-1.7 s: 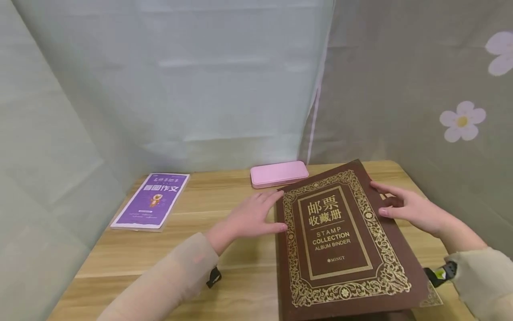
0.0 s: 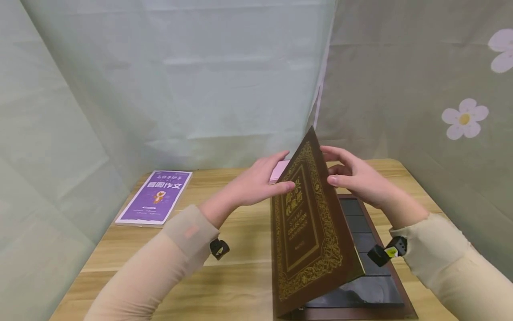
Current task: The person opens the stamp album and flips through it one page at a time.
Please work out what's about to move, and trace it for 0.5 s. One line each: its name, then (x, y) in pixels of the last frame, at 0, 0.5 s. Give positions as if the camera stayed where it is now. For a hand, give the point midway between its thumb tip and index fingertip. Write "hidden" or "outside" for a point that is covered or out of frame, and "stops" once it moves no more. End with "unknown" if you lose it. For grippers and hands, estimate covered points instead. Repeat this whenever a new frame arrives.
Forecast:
right hand: (315, 163) (304, 163)

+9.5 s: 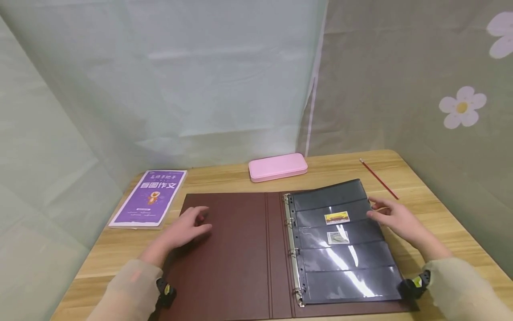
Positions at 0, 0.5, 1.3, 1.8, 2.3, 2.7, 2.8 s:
black album page with yellow and grey stamps: (343, 242) (345, 239) (346, 235) (343, 231) (338, 227) (334, 226) (333, 226)
left hand: (200, 217) (203, 214) (208, 213) (211, 213) (213, 214) stops
right hand: (361, 206) (360, 202) (359, 198) (351, 184) (340, 172) (332, 167) (331, 167)

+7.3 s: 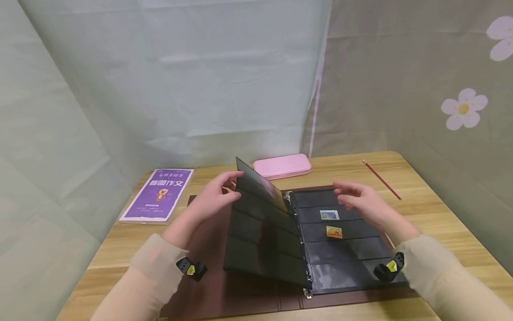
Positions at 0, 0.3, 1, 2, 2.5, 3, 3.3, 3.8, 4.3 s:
black album page with yellow and grey stamps: hidden (258, 232) (255, 240) stops

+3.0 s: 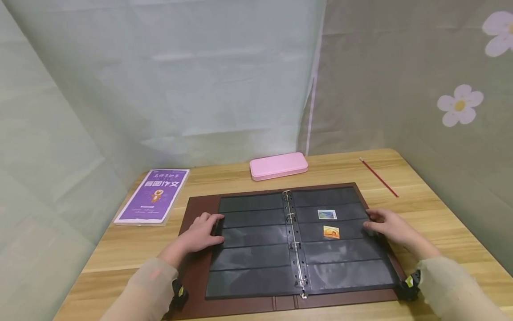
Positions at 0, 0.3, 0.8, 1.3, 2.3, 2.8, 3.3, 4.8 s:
black album page with blue and orange stamps: (341, 237) (342, 237) (343, 236) (343, 232) (343, 223) (339, 221) (332, 218) (310, 215)
left hand: (214, 228) (214, 230) (213, 231) (214, 228) (218, 220) (219, 217) (222, 212) (268, 172)
right hand: (357, 218) (358, 218) (362, 215) (363, 209) (353, 185) (343, 179) (332, 173) (301, 166)

